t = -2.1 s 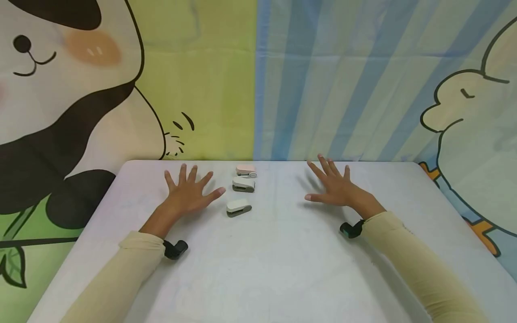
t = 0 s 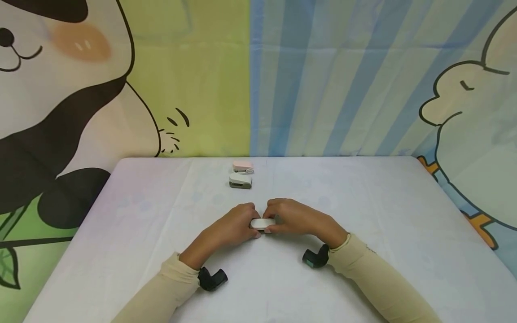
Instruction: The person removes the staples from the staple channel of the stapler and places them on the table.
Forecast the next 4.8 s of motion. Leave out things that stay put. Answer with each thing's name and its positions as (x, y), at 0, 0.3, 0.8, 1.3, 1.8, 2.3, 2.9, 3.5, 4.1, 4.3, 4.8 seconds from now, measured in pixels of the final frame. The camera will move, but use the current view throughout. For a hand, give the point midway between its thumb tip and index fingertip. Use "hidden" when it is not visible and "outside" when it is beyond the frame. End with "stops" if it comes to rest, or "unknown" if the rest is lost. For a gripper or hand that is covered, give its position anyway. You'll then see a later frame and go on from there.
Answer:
right hand: (263, 229) (264, 227) (265, 226) (280, 226) (281, 227) (258, 224) (256, 230) (256, 229) (259, 227) stops

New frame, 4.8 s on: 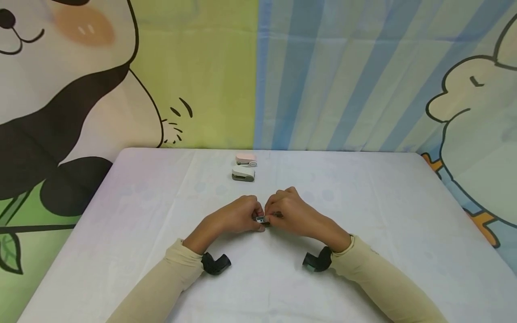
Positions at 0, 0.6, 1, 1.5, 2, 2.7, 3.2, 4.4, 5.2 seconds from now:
white and gray stapler: (264, 221) (274, 216) (272, 218) (268, 216) (267, 216) (268, 218) (271, 220) (282, 229) (309, 188)
small strip of staples: hidden (282, 182) (285, 167) (280, 162) stops
left hand: (260, 227) (260, 227) (260, 227) (260, 226) (260, 226) (260, 227) (260, 228) (267, 234) (299, 194)
right hand: (265, 221) (281, 183) (285, 167) (279, 161) (280, 164) (282, 164) (273, 193) (291, 221) (321, 184)

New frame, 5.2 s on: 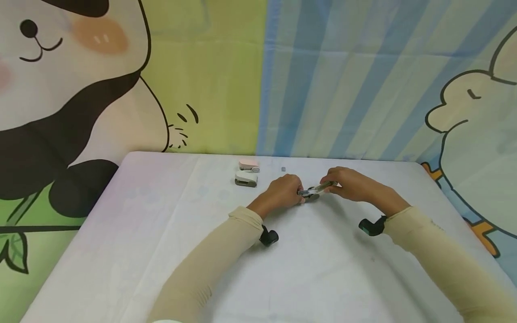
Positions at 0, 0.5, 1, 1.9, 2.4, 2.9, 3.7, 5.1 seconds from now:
white and gray stapler: (313, 191) (320, 178) (322, 171) (327, 171) stops
white and gray stapler: (246, 179) (246, 179) (246, 179) (246, 179) (246, 178) (247, 178) (254, 185) (272, 210)
left hand: (301, 200) (307, 187) (311, 179) (301, 175) (271, 170) (243, 176) (248, 189) (265, 217)
right hand: (323, 190) (327, 177) (330, 170) (319, 156) (289, 164) (257, 175) (256, 184) (275, 213)

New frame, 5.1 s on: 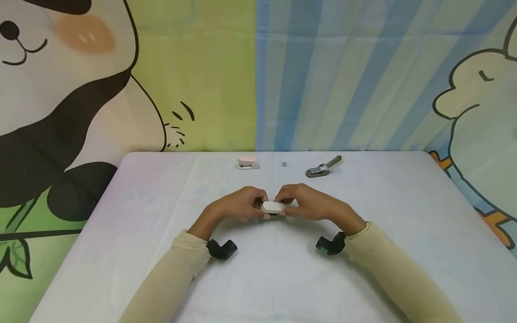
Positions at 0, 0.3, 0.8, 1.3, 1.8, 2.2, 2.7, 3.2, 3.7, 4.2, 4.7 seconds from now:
white and gray stapler: (273, 208) (270, 209) (272, 213) (272, 214) (277, 213) (278, 213) (282, 216) (281, 216) (275, 220) (273, 219) (270, 218)
right hand: (276, 211) (274, 213) (275, 216) (272, 219) (277, 216) (279, 217) (292, 218) (278, 201) (273, 215) (273, 220) (271, 220)

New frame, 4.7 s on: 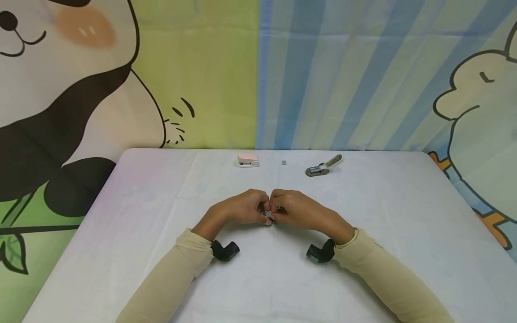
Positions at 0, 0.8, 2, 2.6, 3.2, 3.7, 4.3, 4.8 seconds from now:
white and gray stapler: (270, 216) (271, 217) (281, 217) (281, 219) (282, 219) (282, 219) (284, 220) (286, 220)
right hand: (271, 218) (274, 215) (286, 177) (284, 176) (286, 177) (288, 180) (292, 213) (299, 215)

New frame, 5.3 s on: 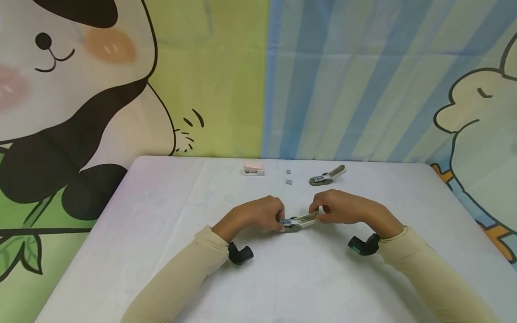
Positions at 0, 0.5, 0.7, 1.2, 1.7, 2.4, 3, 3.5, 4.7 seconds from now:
white and gray stapler: (297, 223) (323, 205) (330, 196) (332, 187) stops
pink stapler: (254, 169) (254, 169) (254, 169) (254, 169) (254, 169) (254, 169) (255, 166) (254, 169) (276, 204)
left hand: (280, 229) (307, 215) (313, 206) (318, 196) (319, 197) (285, 182) (253, 161) (249, 172) (269, 210)
right hand: (312, 219) (337, 202) (344, 194) (347, 183) (344, 184) (294, 165) (259, 165) (254, 170) (277, 208)

